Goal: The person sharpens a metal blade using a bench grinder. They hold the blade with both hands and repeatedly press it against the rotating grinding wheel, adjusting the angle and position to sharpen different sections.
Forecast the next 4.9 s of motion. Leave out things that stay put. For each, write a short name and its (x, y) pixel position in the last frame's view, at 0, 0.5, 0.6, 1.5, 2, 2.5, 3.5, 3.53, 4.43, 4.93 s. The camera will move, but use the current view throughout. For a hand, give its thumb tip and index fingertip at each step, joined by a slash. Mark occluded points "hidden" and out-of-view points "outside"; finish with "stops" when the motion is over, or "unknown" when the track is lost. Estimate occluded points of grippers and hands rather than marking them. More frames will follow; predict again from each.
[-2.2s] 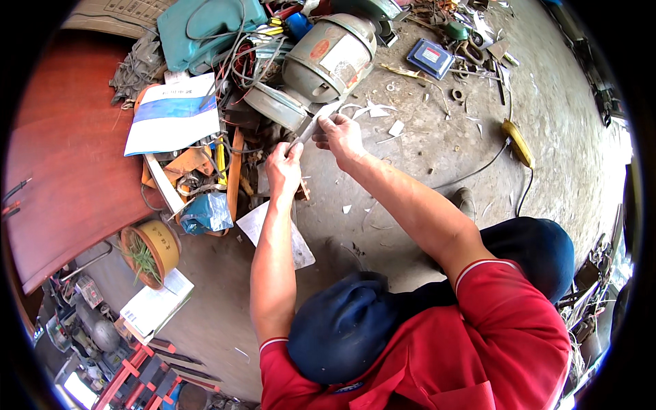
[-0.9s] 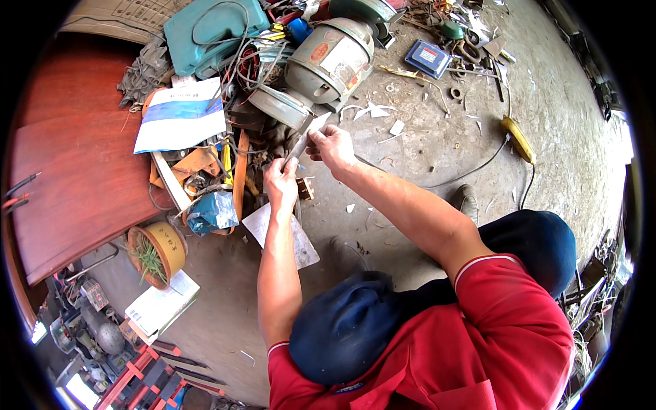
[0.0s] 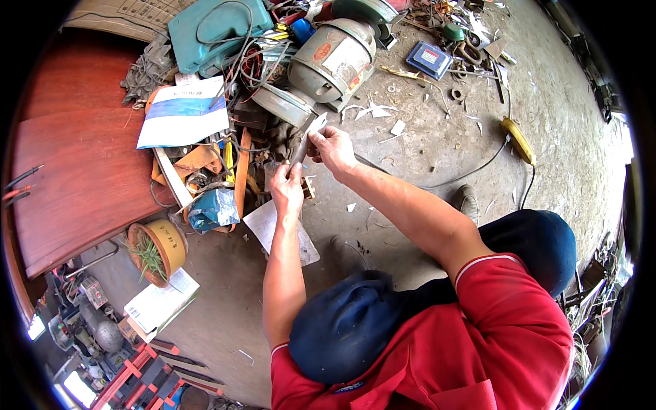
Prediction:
left hand: (300, 163)/(299, 173) (299, 167)/(296, 178) (300, 168)/(298, 179) (301, 170)/(302, 183) (298, 174)/(300, 183) (300, 175)/(303, 185) (302, 173)/(304, 185) (302, 173)/(304, 184) (304, 166)/(306, 179) (305, 163)/(306, 177)

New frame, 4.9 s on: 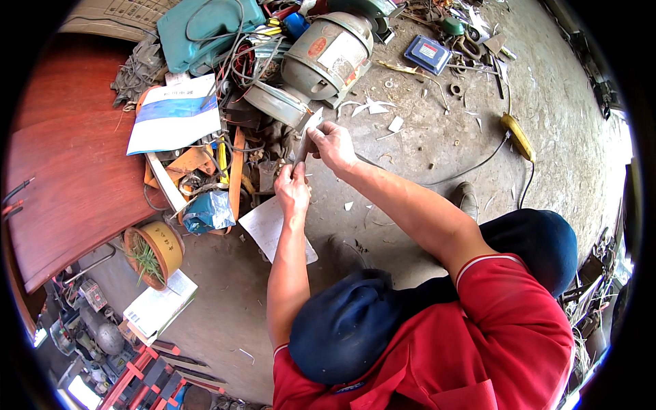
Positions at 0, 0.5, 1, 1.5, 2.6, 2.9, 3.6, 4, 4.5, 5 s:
metal knife blade: (304, 139) (308, 132) (311, 126) (313, 122) (301, 138) (300, 141) (298, 145) (297, 146) (296, 150) (295, 151)
left hand: (301, 162)/(302, 176) (302, 153)/(300, 166) (297, 147)/(294, 155) (301, 141)/(295, 147) (294, 160)/(292, 168) (293, 162)/(291, 172) (293, 167)/(295, 178) (293, 170)/(297, 179) (294, 173)/(299, 184) (294, 175)/(298, 185)
right hand: (309, 128)/(310, 139) (313, 123)/(313, 132) (316, 120)/(315, 127) (320, 115)/(321, 120) (306, 131)/(307, 138) (304, 132)/(306, 141) (302, 136)/(304, 145) (301, 139)/(302, 146) (300, 142)/(301, 149) (299, 144)/(301, 150)

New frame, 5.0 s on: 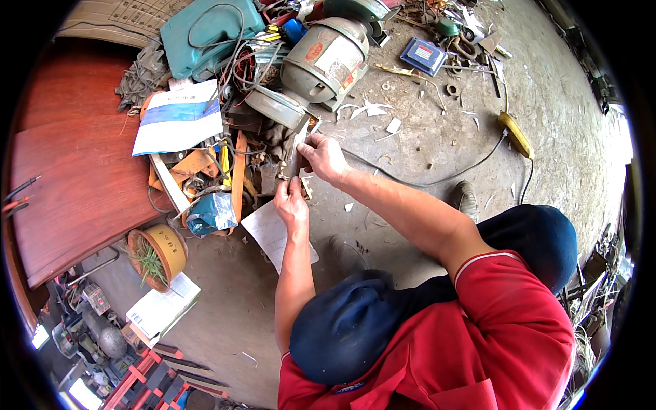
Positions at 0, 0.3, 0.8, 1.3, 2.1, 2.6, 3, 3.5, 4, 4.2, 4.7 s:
metal knife blade: (295, 154) (296, 154) (299, 153) (300, 153) (301, 148) (303, 145) (303, 144) (303, 141) (306, 134) (308, 131) (311, 126)
left hand: (294, 177)/(299, 187) (295, 178)/(300, 187) (299, 179)/(305, 188) (300, 178)/(306, 187) (300, 173)/(305, 184) (301, 169)/(304, 179) (301, 166)/(305, 179) (300, 162)/(302, 175) (301, 154)/(300, 166) (301, 152)/(299, 163) (301, 145)/(297, 151)
right hand: (299, 147)/(301, 153) (300, 147)/(302, 154) (302, 149)/(304, 155) (302, 148)/(304, 153) (305, 141)/(306, 148) (307, 137)/(307, 144) (308, 135)/(308, 142) (310, 131)/(309, 138) (312, 125)/(311, 132) (313, 123)/(312, 131) (318, 119)/(318, 126)

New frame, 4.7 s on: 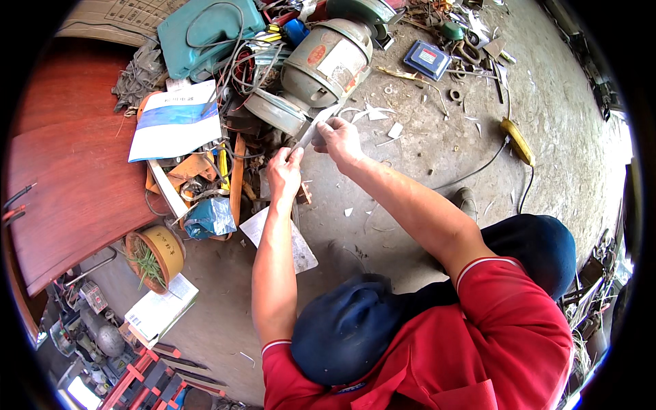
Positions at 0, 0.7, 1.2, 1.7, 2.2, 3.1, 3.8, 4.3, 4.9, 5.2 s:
metal knife blade: (311, 130) (304, 138) (300, 148) (296, 154) (293, 163) (287, 195) (286, 201) (278, 181) (303, 151) (307, 148)
left hand: (301, 149)/(295, 156) (295, 158)/(292, 166) (294, 169)/(294, 179) (292, 176)/(296, 187) (292, 188)/(296, 196) (289, 223)/(277, 213) (291, 220)/(283, 212) (282, 206)/(276, 198) (286, 156)/(288, 154) (293, 152)/(293, 150)
right hand: (318, 123)/(318, 130) (309, 131)/(311, 139) (305, 140)/(306, 147) (301, 146)/(302, 153) (297, 158)/(298, 162) (283, 196)/(286, 193) (282, 202)/(286, 191) (295, 192)/(292, 196) (325, 151)/(328, 145) (331, 147)/(333, 142)

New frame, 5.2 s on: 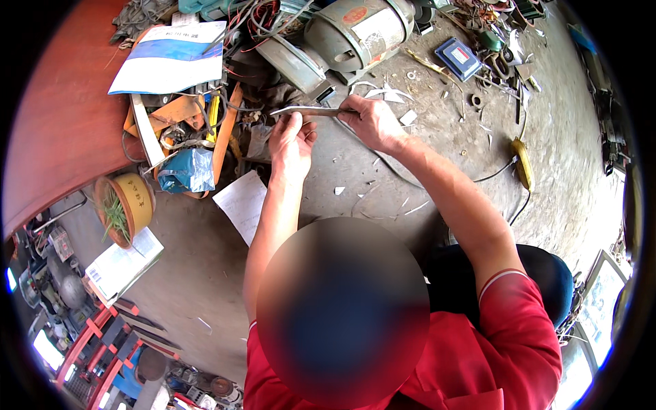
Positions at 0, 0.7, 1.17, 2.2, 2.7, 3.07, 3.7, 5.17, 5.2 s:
metal knife blade: (314, 112) (300, 151) (311, 150) (321, 96) (319, 96) (311, 98) (306, 101) (298, 112) (298, 112)
left hand: (297, 113)/(297, 111) (303, 154)/(308, 153) (306, 166)/(302, 162) (293, 107)/(293, 117) (290, 108)/(289, 120) (285, 112)/(284, 124) (280, 118)/(280, 129) (274, 134)/(278, 145) (274, 134)/(278, 146)
right hand: (341, 117)/(345, 112) (317, 161)/(319, 164) (310, 155)/(314, 157) (333, 93)/(332, 97) (329, 91)/(327, 98) (324, 93)/(322, 101) (318, 98)/(316, 105) (304, 110)/(304, 116) (305, 110)/(304, 116)

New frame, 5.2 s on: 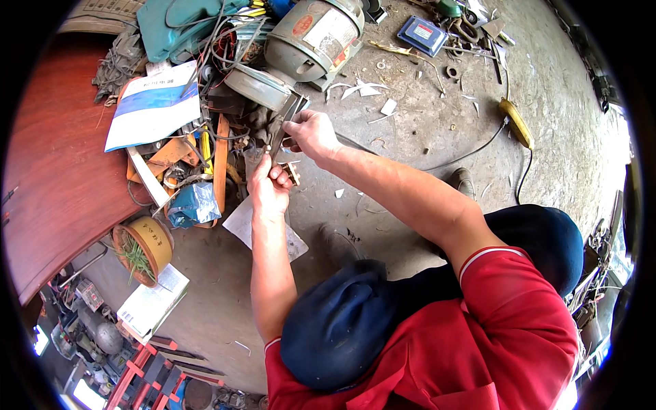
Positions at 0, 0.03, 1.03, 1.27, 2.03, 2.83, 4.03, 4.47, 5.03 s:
metal knife blade: (281, 129) (281, 129) (277, 137) (276, 138) (279, 135) (283, 126) (290, 112) (294, 109) (300, 104)
left hand: (264, 155)/(270, 164) (264, 155)/(270, 164) (263, 163)/(270, 173) (263, 164)/(269, 176) (266, 160)/(271, 170) (268, 153)/(273, 165) (268, 132)/(270, 143) (270, 127)/(272, 137) (274, 119)/(275, 131)
right hand: (285, 126)/(287, 131) (286, 126)/(287, 131) (280, 133)/(284, 140) (280, 135)/(285, 141) (284, 130)/(287, 135) (288, 124)/(291, 130) (299, 102)/(299, 112) (304, 93)/(305, 103) (317, 86)/(310, 98)

